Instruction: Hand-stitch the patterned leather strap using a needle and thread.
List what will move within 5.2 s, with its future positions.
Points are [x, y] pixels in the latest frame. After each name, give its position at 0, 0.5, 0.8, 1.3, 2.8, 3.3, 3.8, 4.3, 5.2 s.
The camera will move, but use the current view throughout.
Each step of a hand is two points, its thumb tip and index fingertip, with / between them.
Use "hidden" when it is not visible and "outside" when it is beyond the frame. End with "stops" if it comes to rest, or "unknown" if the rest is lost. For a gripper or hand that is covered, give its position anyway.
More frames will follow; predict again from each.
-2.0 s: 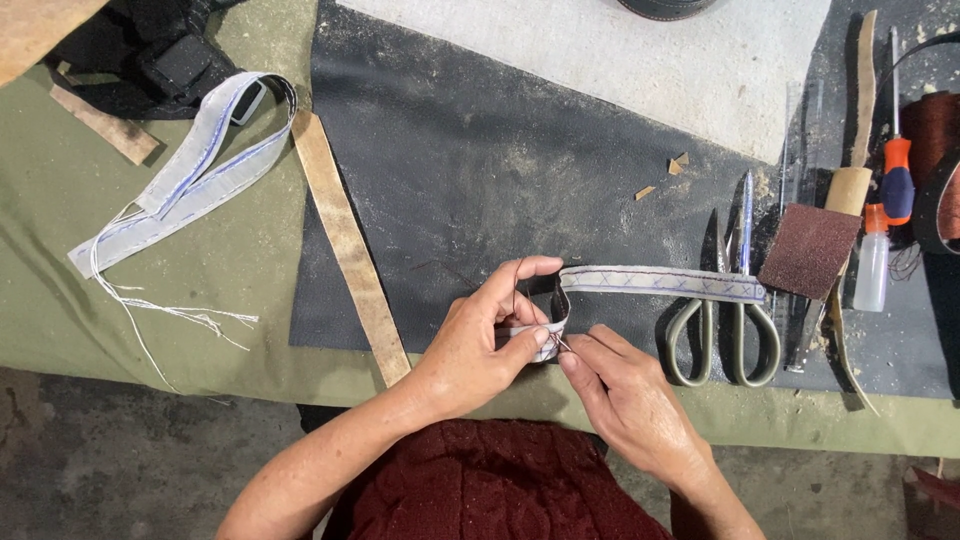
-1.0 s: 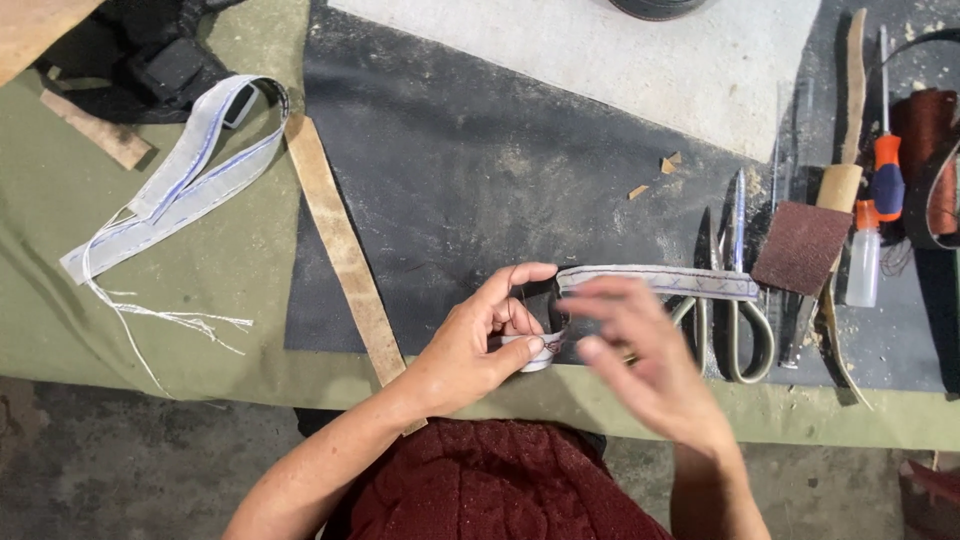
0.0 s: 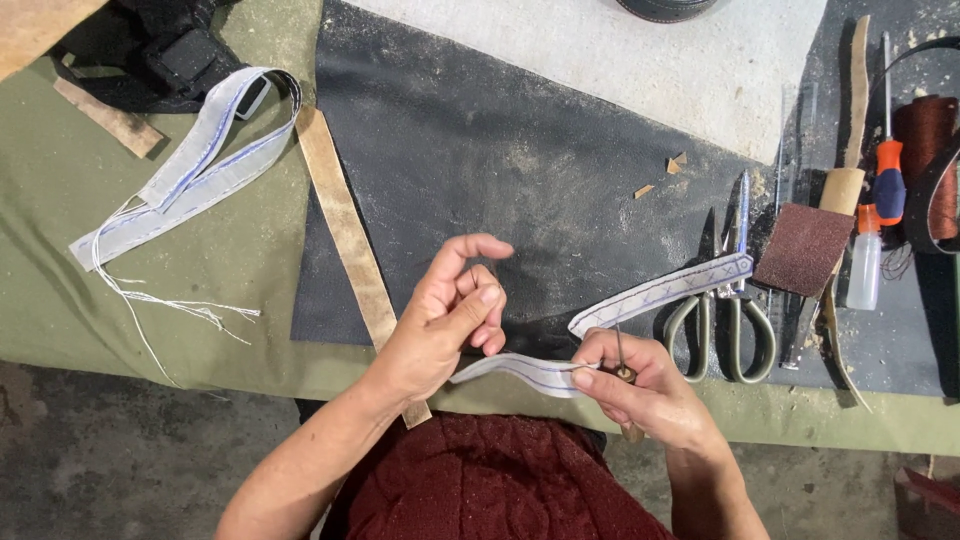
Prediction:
patterned leather strap: [588, 321] [596, 321] [601, 323] [602, 322] [582, 304] [614, 292] [614, 292] [623, 274] [613, 272]
stitching awl needle: [624, 372] [619, 377] [624, 372] [622, 370] hidden hidden hidden [834, 304] [583, 241]
dark red stitching thread: [518, 330] [457, 273] [458, 277] [459, 278] [411, 213] stops
left hand: [502, 292]/[508, 255] [573, 352]/[574, 342] [556, 323]/[561, 318] [560, 330]/[558, 309] [463, 286]/[447, 306] [456, 278]/[469, 299] [456, 279]/[478, 274] [470, 271]/[476, 249] [451, 297]/[458, 262]
right hand: [577, 374]/[579, 384] [570, 385]/[557, 368] [575, 370]/[564, 372] [574, 361]/[569, 376] [707, 323]/[691, 324] [789, 300]/[774, 290] [785, 319]/[772, 299] [802, 303]/[848, 276] [579, 248]/[568, 220]

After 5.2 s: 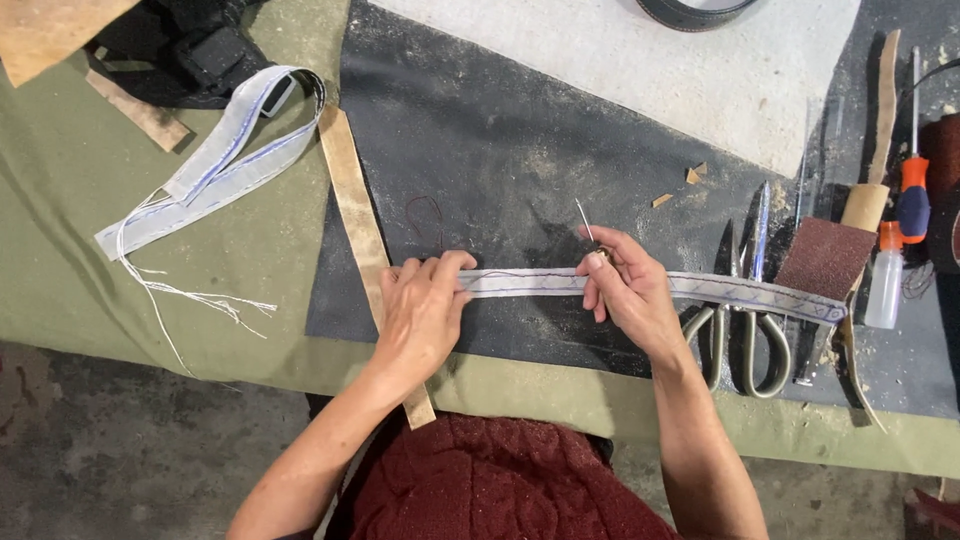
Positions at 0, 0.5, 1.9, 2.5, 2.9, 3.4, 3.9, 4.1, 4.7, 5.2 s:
patterned leather strap: [627, 283] [643, 284] [643, 283] [644, 282] [644, 282] [648, 282] [652, 287] [645, 284] [635, 276] [634, 275]
stitching awl needle: [598, 251] [600, 254] [559, 302] [557, 303] [548, 299] [554, 304] [560, 308] [563, 310] [566, 315] [556, 313]
left hand: [463, 301]/[472, 267] [405, 267]/[423, 246] [493, 303]/[496, 299] [496, 293]/[494, 271] [502, 290]/[489, 280] [510, 284]/[497, 294] [519, 292]/[507, 315] [513, 304]/[495, 309] [513, 296]/[504, 322] [532, 307]/[506, 238]
right hand: [594, 258]/[583, 229] [594, 259]/[582, 232] [562, 307]/[539, 281] [557, 309]/[537, 286] [556, 309]/[534, 285] [556, 305]/[534, 292] [550, 306]/[529, 297] [558, 315]/[536, 290] stops

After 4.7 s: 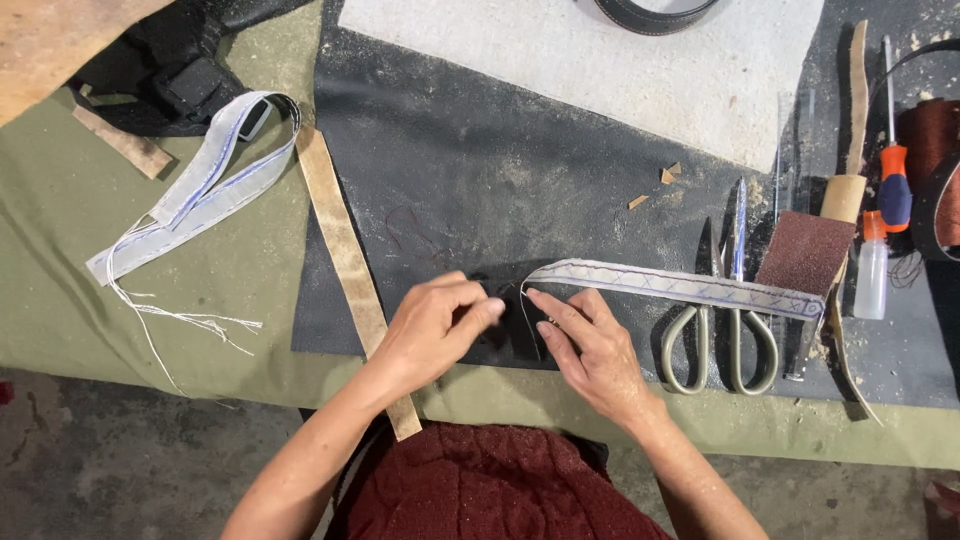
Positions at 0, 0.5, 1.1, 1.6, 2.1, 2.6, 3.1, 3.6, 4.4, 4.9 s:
patterned leather strap: [618, 278] [615, 277] [609, 271] [603, 255] [601, 256] [595, 266] [594, 276] [593, 269] [590, 262] [592, 261]
stitching awl needle: [552, 320] [542, 319] [535, 326] [536, 310] [540, 316] [539, 327] [538, 334] [551, 340] stops
dark red stitching thread: [411, 228] [411, 228] [411, 228] [445, 251] [448, 251] [440, 255] [442, 255] [433, 250] stops
left hand: [498, 303]/[490, 329] [514, 313]/[488, 246] [503, 302]/[508, 266] [512, 316]/[501, 249] [523, 326]/[493, 244] [517, 331]/[500, 244] [516, 332]/[501, 243] [500, 313]/[486, 238] [452, 274]/[441, 251] [516, 311]/[520, 330]
right hand: [545, 326]/[532, 296] [541, 327]/[528, 298] [530, 332]/[517, 301] [544, 323]/[539, 319] [554, 328]/[544, 325] [550, 334]/[535, 330] [538, 341]/[524, 323] [546, 344]/[535, 322] [543, 350]/[543, 323] [547, 349]/[547, 322]

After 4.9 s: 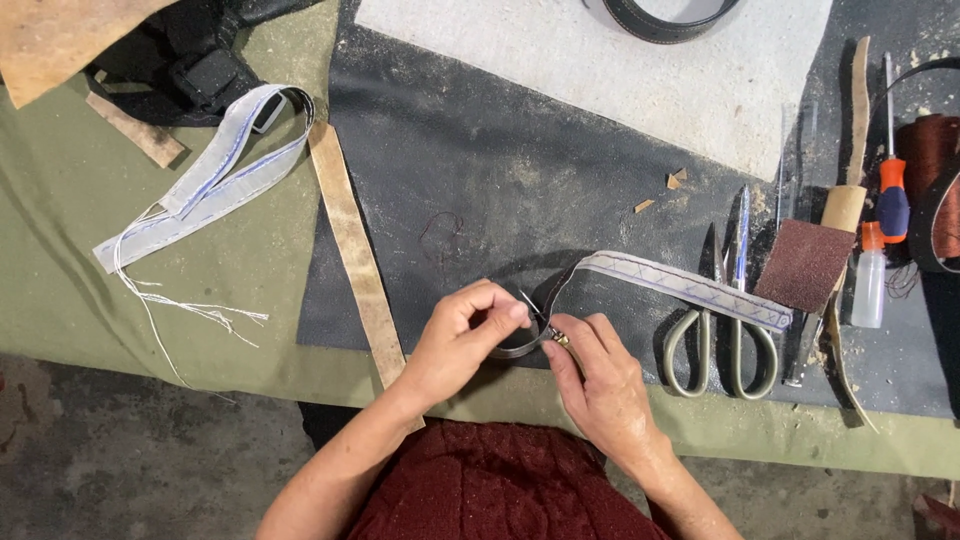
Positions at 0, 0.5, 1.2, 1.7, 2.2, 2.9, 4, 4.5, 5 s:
patterned leather strap: [598, 261] [599, 262] [600, 286] [599, 285] [600, 286] [600, 289] [585, 279] stops
stitching awl needle: [558, 336] [559, 338] [552, 351] [552, 354] [549, 357] [550, 362] [555, 349] [542, 343] [538, 354]
dark red stitching thread: [446, 240] [445, 244] [508, 295] [508, 294] [509, 303] [513, 304] [451, 253] [463, 259] [463, 259]
left hand: [523, 308]/[525, 327] [506, 288]/[509, 317] [495, 288]/[508, 296] [489, 288]/[499, 289] [498, 289]/[507, 303] [499, 287]/[505, 292] [513, 321]/[500, 321] [546, 357]/[530, 350] [521, 348]/[512, 355]
right hand: [551, 347]/[552, 321] [553, 347]/[551, 324] [559, 362]/[539, 353] [563, 365]/[543, 358] [559, 362]/[542, 361] [558, 365]/[541, 375] [555, 362]/[549, 348] [547, 360]/[545, 332] [545, 376]/[531, 342]

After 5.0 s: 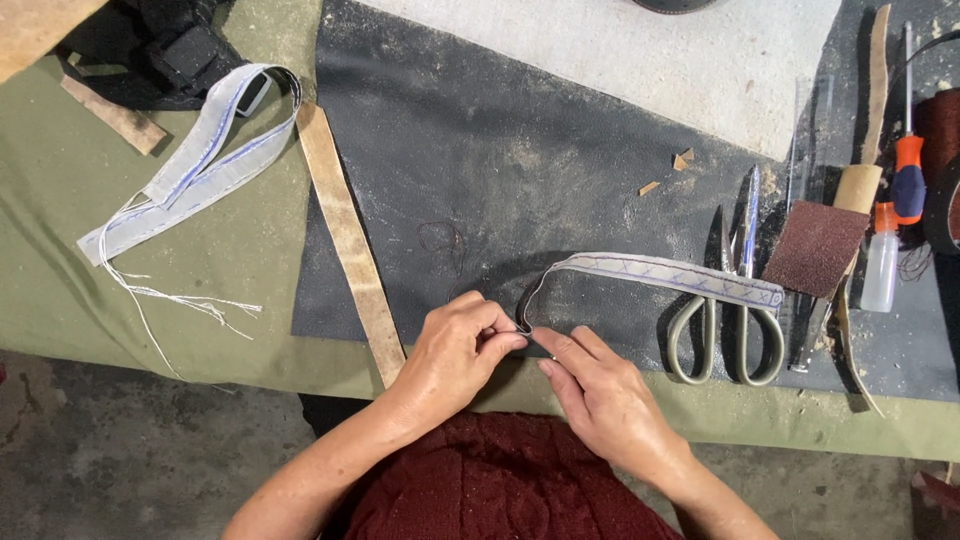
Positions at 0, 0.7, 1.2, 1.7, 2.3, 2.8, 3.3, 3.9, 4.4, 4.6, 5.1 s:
patterned leather strap: [588, 262] [597, 278] [603, 310] [608, 342] [609, 324] [599, 326] [602, 323] stops
stitching awl needle: [540, 343] [553, 379] [595, 407] [601, 425] [572, 385] [580, 420] [595, 389] [591, 389] [591, 385] [596, 389] [611, 401]
dark red stitching thread: [447, 245] [447, 245] [447, 245] [447, 245] [447, 245] [447, 245] [458, 265] stops
left hand: [523, 337]/[513, 344] [529, 377]/[506, 376] [532, 405]/[534, 410] [546, 411]/[553, 413] [537, 347]/[523, 370] [532, 392]/[497, 412] [525, 359]/[536, 360] [527, 352]/[534, 345] [541, 357]/[545, 353] [548, 349]/[551, 356] [549, 346]/[554, 356]
right hand: [547, 366]/[532, 330] [577, 397]/[537, 369] [599, 419]/[555, 410] [611, 432]/[563, 427] [574, 397]/[547, 365] [585, 431]/[539, 408] [599, 403]/[573, 365] [587, 397]/[576, 370] [571, 368]/[570, 352] [572, 363]/[576, 357] [578, 361]/[579, 353]

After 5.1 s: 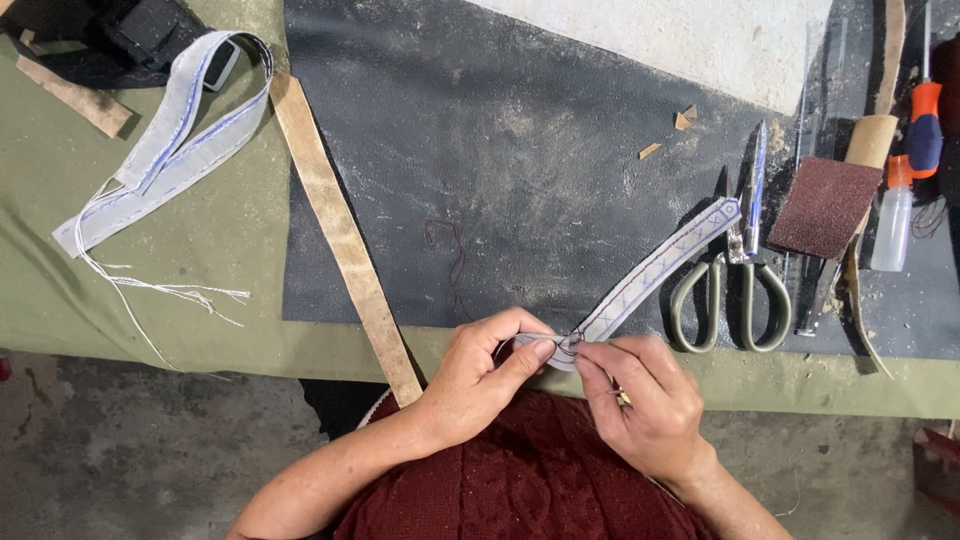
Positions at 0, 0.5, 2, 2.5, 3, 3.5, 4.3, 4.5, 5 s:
stitching awl needle: [619, 396] [614, 390] [651, 364] [645, 357] [620, 364] [617, 360] hidden hidden hidden
dark red stitching thread: [451, 261] [452, 262] [485, 334] [434, 245] stops
left hand: [552, 341]/[558, 350] [554, 345]/[559, 354] [461, 314]/[444, 341] [462, 290]/[454, 282] [541, 344]/[518, 360] [522, 336]/[508, 353] [483, 312]/[488, 310] [478, 331]/[475, 339] [456, 326]/[458, 342]
right hand: [583, 354]/[584, 346] [580, 345]/[577, 340] [612, 373]/[595, 386] [597, 358]/[587, 364] [569, 361]/[568, 369] [566, 362]/[556, 350] [681, 265]/[673, 273] [694, 269]/[691, 282] [692, 281]/[708, 293]

